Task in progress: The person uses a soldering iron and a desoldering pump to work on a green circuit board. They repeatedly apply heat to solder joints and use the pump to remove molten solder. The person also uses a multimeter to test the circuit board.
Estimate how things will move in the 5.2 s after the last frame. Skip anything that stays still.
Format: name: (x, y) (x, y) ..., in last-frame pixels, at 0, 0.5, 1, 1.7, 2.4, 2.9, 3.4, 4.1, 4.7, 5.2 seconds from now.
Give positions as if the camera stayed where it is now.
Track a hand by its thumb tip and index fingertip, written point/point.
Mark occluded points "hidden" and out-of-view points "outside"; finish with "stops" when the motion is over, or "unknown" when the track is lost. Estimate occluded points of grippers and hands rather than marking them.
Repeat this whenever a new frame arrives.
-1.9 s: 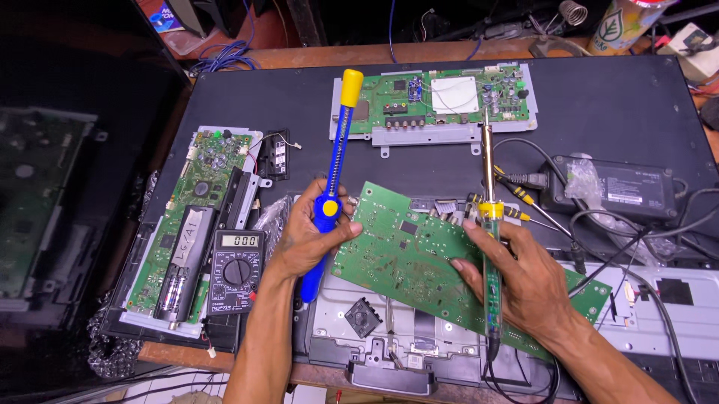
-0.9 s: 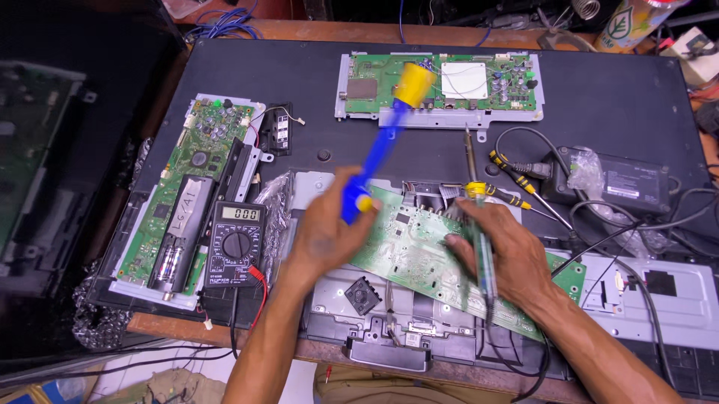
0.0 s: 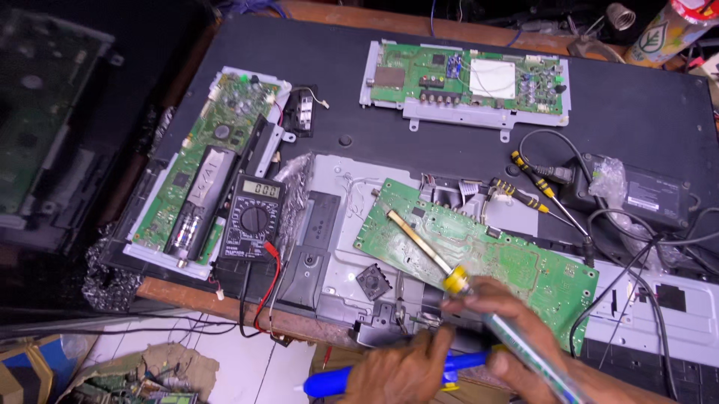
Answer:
blue and yellow desoldering pump: (433, 367) (422, 353) (303, 139) (349, 119) (342, 122) stops
soldering iron with clear handle: (477, 303) (537, 265) (482, 236) (479, 232) (474, 236) (473, 239) (472, 241) (472, 243) (472, 243) (466, 250)
left hand: (434, 353)/(440, 334) (431, 365)/(429, 358) (306, 144)/(316, 113) (365, 126)/(359, 93) (354, 128)/(353, 98) (354, 130)/(352, 99) stops
right hand: (492, 363)/(467, 306) (543, 300)/(514, 249) (462, 239)/(459, 213) (460, 233)/(460, 213) (456, 234)/(452, 217) (455, 239)/(453, 221) (454, 239)/(451, 223) (455, 243)/(452, 223) (454, 242)/(451, 223) (450, 246)/(443, 228)

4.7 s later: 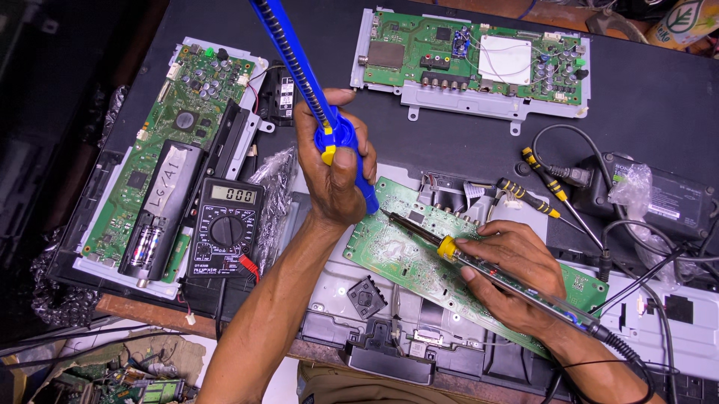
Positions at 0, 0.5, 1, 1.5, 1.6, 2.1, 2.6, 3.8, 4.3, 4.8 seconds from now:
left hand: (345, 148)/(347, 102) (346, 150)/(345, 103) (352, 152)/(349, 105) (350, 154)/(343, 99) (347, 153)/(343, 99) (348, 152)/(343, 100) (349, 155)/(343, 101) (350, 155)/(343, 100) (352, 157)/(330, 92) (351, 153)/(334, 93)
right hand: (464, 268)/(461, 243) (461, 275)/(452, 253) (462, 271)/(458, 251) (460, 260)/(456, 241) (461, 259)/(457, 241) stops

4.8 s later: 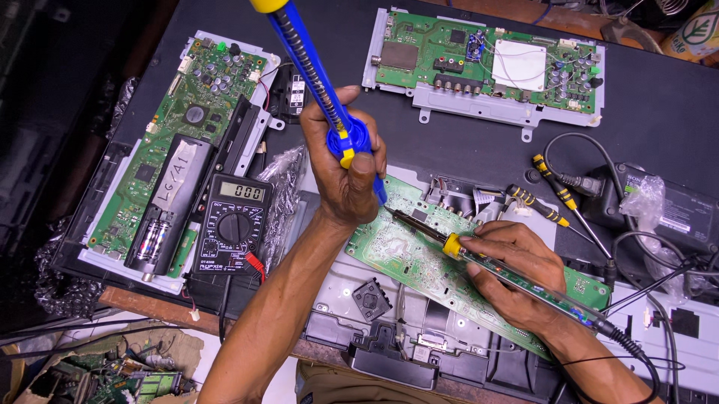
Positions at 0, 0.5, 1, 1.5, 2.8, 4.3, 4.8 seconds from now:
blue and yellow desoldering pump: (347, 134) (360, 143) (345, 204) (387, 358) (381, 274) outside outside
soldering iron with clear handle: (490, 266) (492, 271) (571, 250) (603, 306) (633, 245) (556, 357) (520, 333)
bare green circuit board: (475, 266) (475, 266) (475, 266) (475, 266) (484, 277) (472, 268) (472, 268)
left hand: (367, 155)/(350, 93) (383, 170)/(369, 108) (384, 242)/(352, 145) (380, 373)/(394, 337) (379, 290)/(377, 268) outside/(459, 400) outside
right hand: (470, 260)/(469, 243) (471, 264)/(472, 248) (561, 247)/(563, 215) (606, 340)/(609, 283) (648, 272)/(645, 222) (561, 386)/(536, 326) (519, 358)/(498, 299)

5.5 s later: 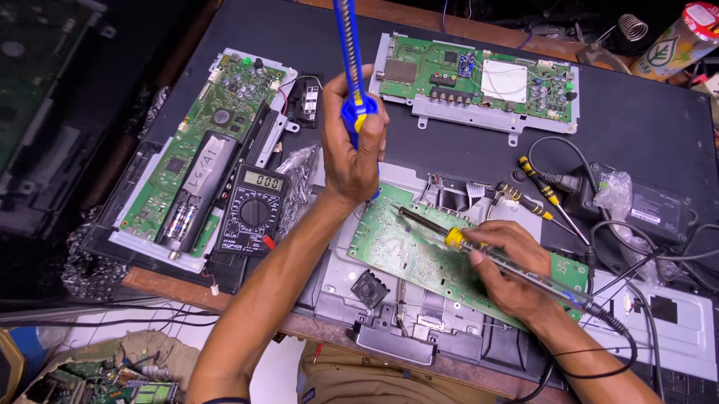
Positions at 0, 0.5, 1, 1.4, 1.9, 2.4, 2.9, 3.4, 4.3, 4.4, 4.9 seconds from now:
blue and yellow desoldering pump: (359, 110) (358, 128) (347, 125) stops
soldering iron with clear handle: (490, 257) (473, 256) (473, 255) (473, 254) (474, 253) (474, 252) (474, 253) (473, 252) (473, 253) (472, 254) (471, 260)
left hand: (372, 118)/(368, 73) (373, 146)/(367, 98) (356, 142)/(355, 99) stops
right hand: (472, 253)/(467, 234) (460, 251)/(454, 237) (459, 251)/(454, 235) (460, 251)/(455, 235) (461, 249)/(456, 233) (461, 249)/(456, 233) (461, 249)/(456, 233) (460, 250)/(457, 234) (459, 248)/(453, 234) (457, 249)/(452, 237) (454, 258)/(450, 247)

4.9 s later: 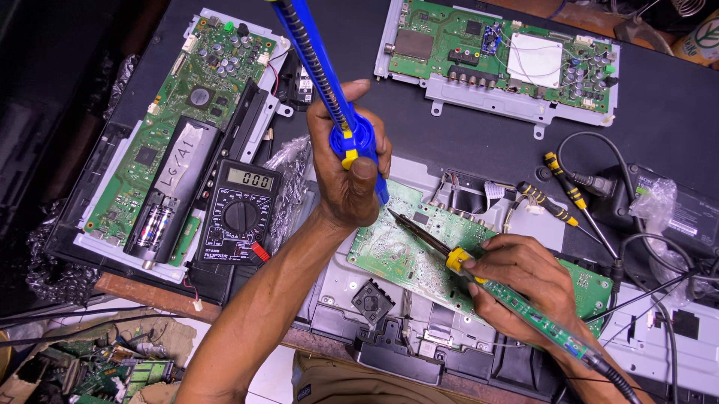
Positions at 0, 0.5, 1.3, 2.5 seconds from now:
right hand: (473, 283)/(469, 270) (475, 281)/(461, 273) (467, 289)/(454, 271) (470, 276)/(461, 265)

